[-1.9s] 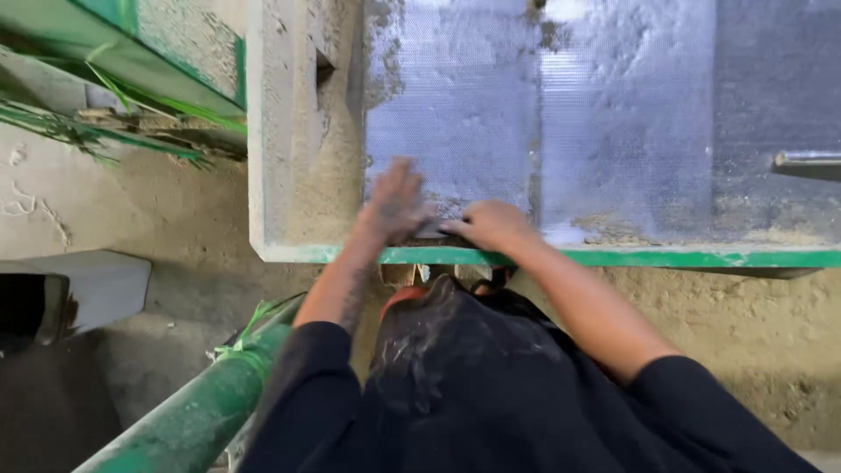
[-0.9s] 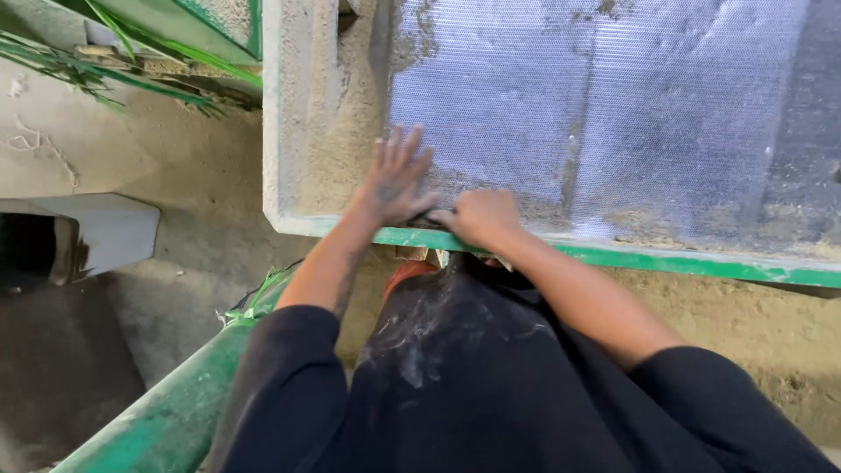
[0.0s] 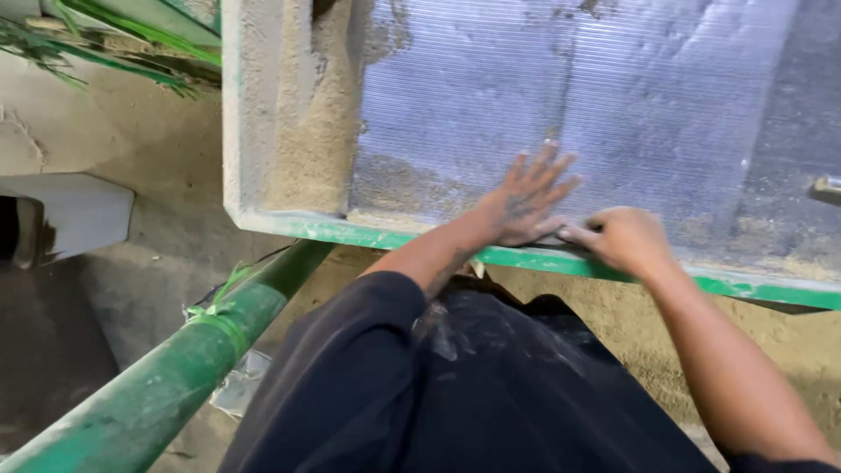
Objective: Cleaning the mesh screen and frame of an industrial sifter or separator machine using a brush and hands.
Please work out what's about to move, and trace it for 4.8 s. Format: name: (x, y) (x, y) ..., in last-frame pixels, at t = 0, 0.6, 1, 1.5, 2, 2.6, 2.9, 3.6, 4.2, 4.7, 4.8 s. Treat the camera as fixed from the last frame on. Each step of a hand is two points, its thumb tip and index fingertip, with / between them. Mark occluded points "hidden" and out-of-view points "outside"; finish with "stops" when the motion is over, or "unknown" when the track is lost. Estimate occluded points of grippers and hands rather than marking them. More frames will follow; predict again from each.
wire brush: (562, 231) (498, 214) (646, 242) (391, 179) (619, 203) (454, 187) (539, 95) (556, 60) outside (381, 105) (379, 31)
left hand: (563, 218)/(575, 170) (499, 198)/(500, 148) (646, 217)/(648, 178) (384, 138)/(357, 94) (623, 174)/(593, 122) (469, 159)/(454, 109) (315, 166)/(288, 147) (318, 194)/(301, 176) (319, 203)/(303, 189) (313, 194)/(300, 189) (311, 195)/(298, 189)
right hand: (560, 234)/(583, 236) (497, 221)/(527, 222) (648, 237)/(668, 238) (399, 181)/(416, 175) (620, 221)/(618, 199) (459, 207)/(470, 182) (505, 150)/(527, 121) (512, 110)/(525, 100) (381, 11)/outside (382, 134)/(395, 85) (384, 64)/(399, 18)

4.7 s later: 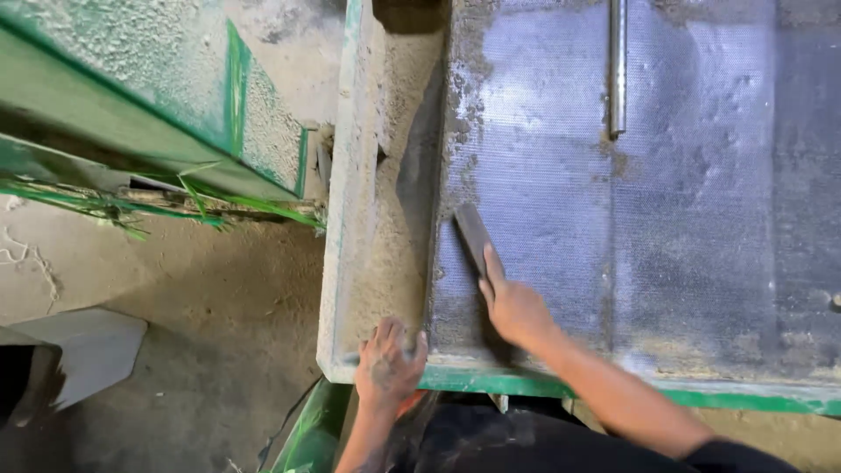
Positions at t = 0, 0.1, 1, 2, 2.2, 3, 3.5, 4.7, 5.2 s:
wire brush: (480, 250) (471, 187) outside (498, 48) (505, 153) (529, 205) (517, 125) (498, 192) (550, 303)
left hand: (422, 335)/(404, 328) (420, 336)/(403, 328) (420, 329)/(403, 321) (428, 314)/(410, 302) (492, 251)/(468, 221) (562, 143)/(537, 108) (550, 80)/(522, 40) (532, 142)/(504, 92) (553, 279)/(536, 229)
right hand: (481, 275)/(492, 233) (477, 213)/(487, 176) (479, 36)/outside (490, 72)/(505, 46) (508, 199)/(521, 158) (529, 223)/(532, 203) (510, 162)/(517, 147) (486, 210)/(493, 199) (551, 318)/(543, 290)

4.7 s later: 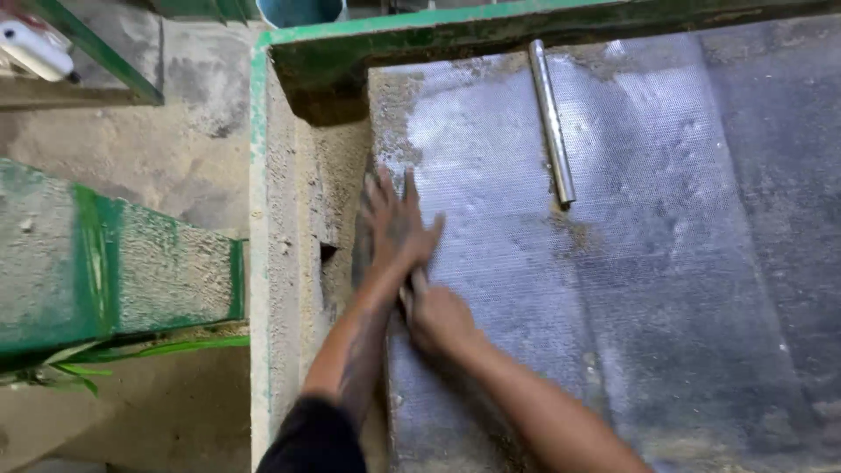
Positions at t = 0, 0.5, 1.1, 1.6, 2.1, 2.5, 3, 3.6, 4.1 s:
wire brush: (415, 279) (488, 397) (646, 451) outside (637, 446) (548, 449) outside outside outside
left hand: (444, 222)/(406, 175) (486, 371)/(462, 314) (621, 424)/(606, 367) (469, 446)/(456, 393) (606, 427)/(611, 378) (525, 430)/(513, 376) outside outside/(815, 403) outside
right hand: (404, 301)/(415, 284) (489, 417)/(481, 379) (664, 441)/(679, 439) outside/(540, 464) (659, 448)/(679, 433) (579, 457)/(599, 437) outside outside outside

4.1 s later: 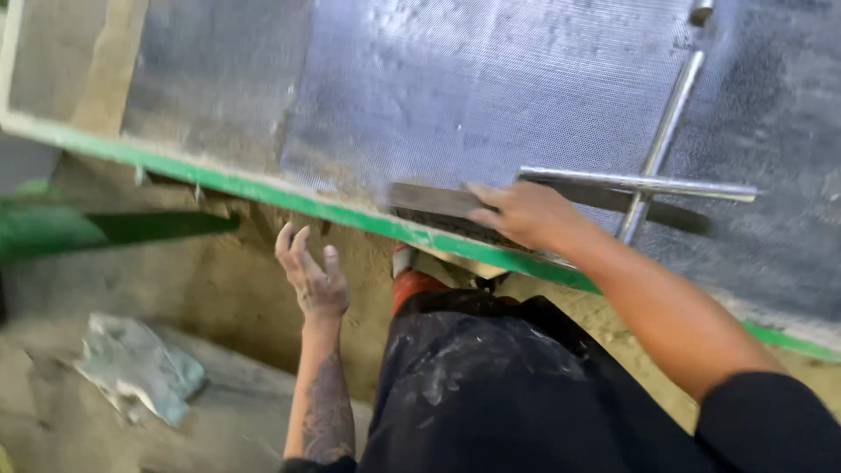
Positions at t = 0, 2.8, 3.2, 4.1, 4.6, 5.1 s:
wire brush: (453, 204) (793, 395) (792, 236) (597, 153) stops
shiny metal rod: (639, 183) (639, 183) (571, 126) (614, 152) (602, 167) (651, 169)
left hand: (320, 248)/(299, 230) (323, 164)/(302, 176) (586, 171)/(560, 151) (554, 197)/(550, 184) (561, 196)/(554, 183) (590, 207)/(591, 188)
right hand: (481, 215)/(480, 188) (725, 407)/(706, 408) (776, 273)/(802, 242) (628, 138)/(623, 142) (621, 140)/(668, 147) (665, 175)/(681, 165)

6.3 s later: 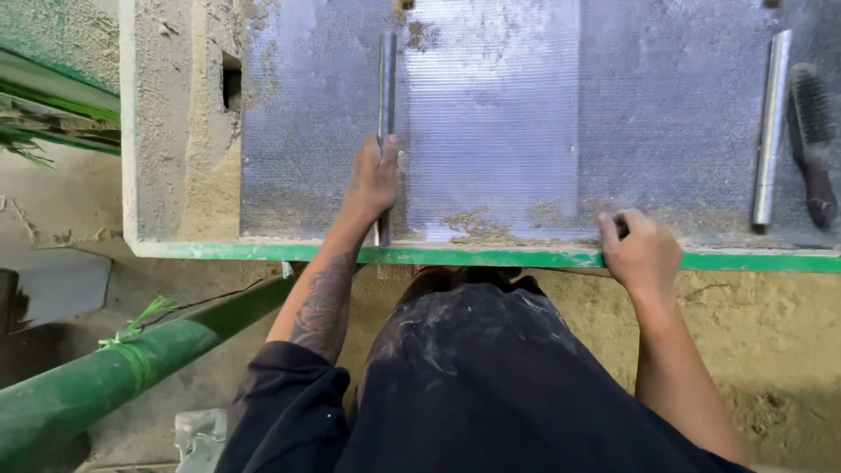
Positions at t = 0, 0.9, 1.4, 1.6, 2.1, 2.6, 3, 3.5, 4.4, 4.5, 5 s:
wire brush: (813, 142) (813, 142) (813, 142) (813, 142) (813, 142) (813, 142) (813, 142) (775, 155) outside outside outside
shiny metal rod: (385, 137) (364, 181) (397, 141) (390, 133) (397, 133) stops
left hand: (395, 148)/(391, 147) (357, 202)/(361, 210) (400, 153)/(399, 158) (398, 134)/(388, 143) (406, 134)/(396, 146) (381, 160)/(360, 182) (400, 178)/(384, 200) (380, 183)/(342, 190) outside outside outside
right hand: (599, 216)/(613, 219) (557, 187)/(561, 185) (592, 227)/(608, 228) (589, 224)/(601, 225) (588, 228)/(602, 226) (591, 226)/(601, 225) (672, 224)/(687, 215) (714, 201)/(747, 188) outside outside outside

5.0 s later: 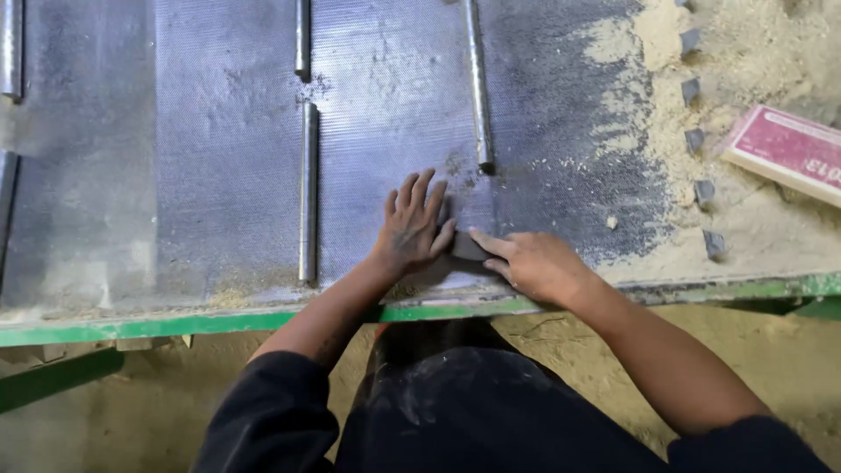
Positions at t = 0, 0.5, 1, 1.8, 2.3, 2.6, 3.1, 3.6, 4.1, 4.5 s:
wire brush: (470, 244) (502, 199) (487, 188) (498, 219) (503, 219) (565, 163) (474, 182) (567, 211) (621, 123) (601, 78)
left hand: (456, 226)/(441, 183) (509, 152)/(513, 91) (499, 148)/(490, 89) (510, 163)/(479, 108) (483, 231)/(458, 162) (419, 231)/(396, 163) (404, 249)/(389, 193) (392, 269)/(386, 236) (395, 276)/(390, 246) (386, 279)/(383, 252)
right hand: (487, 267)/(473, 231) (510, 226)/(505, 184) (495, 218)/(487, 183) (504, 243)/(490, 207) (530, 247)/(531, 220) (543, 228)/(560, 219) (492, 229)/(512, 213) (601, 230)/(618, 224) (620, 174)/(653, 168) (586, 116)/(612, 120)

